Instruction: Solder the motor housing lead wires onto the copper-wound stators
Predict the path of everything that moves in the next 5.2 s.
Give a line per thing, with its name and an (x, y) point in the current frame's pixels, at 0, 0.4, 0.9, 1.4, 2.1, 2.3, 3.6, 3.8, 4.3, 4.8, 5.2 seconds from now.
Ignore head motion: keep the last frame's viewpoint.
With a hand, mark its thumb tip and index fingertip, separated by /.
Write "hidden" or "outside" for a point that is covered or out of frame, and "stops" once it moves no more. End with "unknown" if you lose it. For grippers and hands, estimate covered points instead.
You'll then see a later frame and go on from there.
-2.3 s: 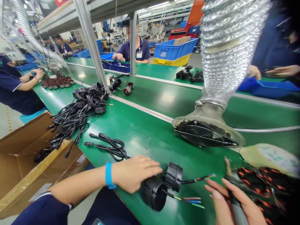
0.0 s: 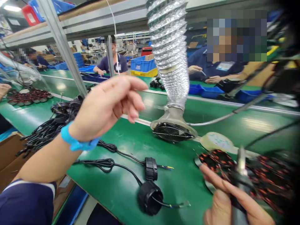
soldering iron: hidden (228, 201) (207, 214) (254, 210) (182, 182) (175, 180) (182, 181) (181, 179) (215, 187) (196, 187) (190, 179)
black motor housing with cable: (151, 169) (151, 169) (151, 169) (151, 169) (151, 169) (151, 169) (151, 169) (151, 169) (145, 192) (153, 178) (151, 182)
copper-wound stator: (226, 189) (226, 189) (226, 189) (228, 187) (166, 173) (165, 173) (175, 171) (174, 170) (184, 165) stops
thin silver solder wire: (116, 41) (129, 109) (115, 117) (109, 120) (113, 111) (115, 111) (121, 111) (121, 110) (140, 105) (114, 114) (116, 113)
left hand: (123, 77)/(141, 85) (138, 117)/(145, 122) (138, 142)/(134, 128) (154, 148)/(151, 153) (156, 159)/(153, 163) (162, 162)/(159, 166) (165, 172)/(159, 176) (167, 165)/(161, 172) (159, 200)/(160, 193) (160, 175)/(158, 178) (160, 182)/(159, 186)

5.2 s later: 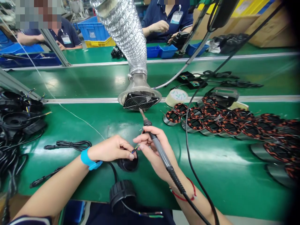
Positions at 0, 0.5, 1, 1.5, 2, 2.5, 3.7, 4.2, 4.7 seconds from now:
soldering iron: (157, 144) (160, 141) (161, 143) (160, 146) (187, 156) (183, 155) (181, 155) stops
black motor housing with cable: (128, 161) (128, 158) (129, 158) (128, 158) (126, 152) (126, 155) stops
thin silver solder wire: (60, 104) (73, 95) (72, 97) (64, 100) (79, 101) (79, 104) (81, 106) stops
left hand: (135, 157)/(135, 160) (136, 136)/(131, 141) (137, 138)/(132, 144) (143, 144)/(140, 147) (137, 133)/(137, 136) stops
right hand: (142, 144)/(144, 130) (144, 142)/(151, 128) (145, 143)/(153, 130) (145, 142)/(150, 129) (168, 147)/(168, 140) (166, 147)/(165, 142) (165, 147)/(163, 142) stops

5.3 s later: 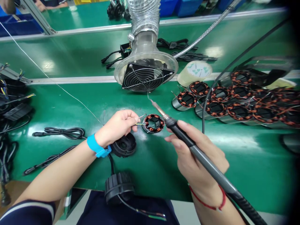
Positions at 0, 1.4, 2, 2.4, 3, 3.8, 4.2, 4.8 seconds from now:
soldering iron: (195, 149) (161, 127) (164, 127) (202, 152) (186, 172) (187, 173) (193, 168) (164, 140)
thin silver solder wire: (56, 84) (51, 82) (65, 72) (62, 76) (72, 83) (75, 84) (73, 83) (67, 80)
left hand: (137, 120)/(138, 123) (138, 119)/(136, 121) (141, 125)/(140, 129) (137, 122)/(138, 127) (138, 122)/(142, 125) stops
right hand: (170, 140)/(178, 124) (145, 125)/(151, 111) (146, 126)/(154, 110) (181, 137)/(183, 118) (162, 156)/(172, 151) (165, 155)/(174, 151) (167, 151)/(179, 139) (149, 132)/(153, 115)

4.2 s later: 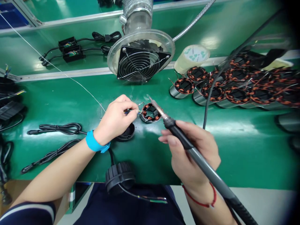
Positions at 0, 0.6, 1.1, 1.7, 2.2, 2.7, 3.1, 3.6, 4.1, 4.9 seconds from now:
soldering iron: (192, 150) (163, 126) (162, 122) (167, 126) (160, 116) (187, 154) (184, 153) (184, 152) (183, 152) (160, 121)
thin silver solder wire: (62, 72) (54, 69) (48, 62) (52, 61) (49, 65) (61, 72) (65, 74) (67, 75) (66, 75) (58, 68)
right hand: (166, 137)/(177, 123) (146, 120)/(150, 102) (147, 117)/(152, 100) (150, 123)/(150, 103) (146, 112)/(147, 92) (163, 140)/(169, 130) (160, 141)/(166, 130) (159, 140)/(166, 129) (160, 140)/(166, 129) (147, 116)/(146, 100)

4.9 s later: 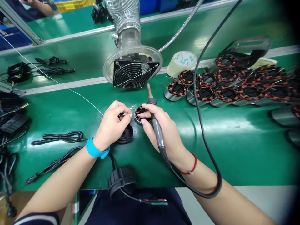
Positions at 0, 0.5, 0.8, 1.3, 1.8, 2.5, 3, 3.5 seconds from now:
soldering iron: (156, 125) (152, 118) (159, 122) (162, 118) (168, 118) (159, 124) (165, 121) (166, 122)
copper-wound stator: (143, 115) (143, 117) (147, 121) (151, 124) (153, 126) (150, 127) stops
thin silver solder wire: (61, 84) (48, 76) (40, 76) (46, 64) (48, 79) (40, 64) (49, 65) (38, 82)
left hand: (129, 115)/(132, 117) (127, 120)/(125, 124) (132, 117)/(130, 124) (145, 115)/(139, 119) (146, 116)/(140, 119) (135, 118)/(133, 118) (140, 117)/(142, 118) (133, 121)/(137, 123)
right hand: (143, 121)/(141, 106) (139, 120)/(140, 101) (145, 124)/(148, 103) (148, 114)/(150, 99) (155, 115)/(156, 97) (149, 121)/(146, 105) (153, 119)/(150, 103) (154, 120)/(150, 105)

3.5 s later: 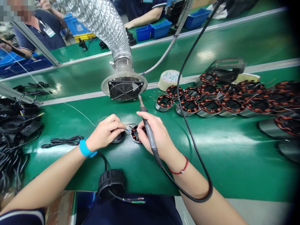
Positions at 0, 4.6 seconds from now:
soldering iron: (149, 129) (167, 119)
black motor housing with cable: (117, 136) (43, 117)
copper-wound stator: (137, 134) (93, 102)
thin silver solder wire: (56, 99) outside
left hand: (124, 128)/(127, 130) (77, 132)/(69, 122)
right hand: (140, 128)/(135, 115) (151, 119)/(155, 114)

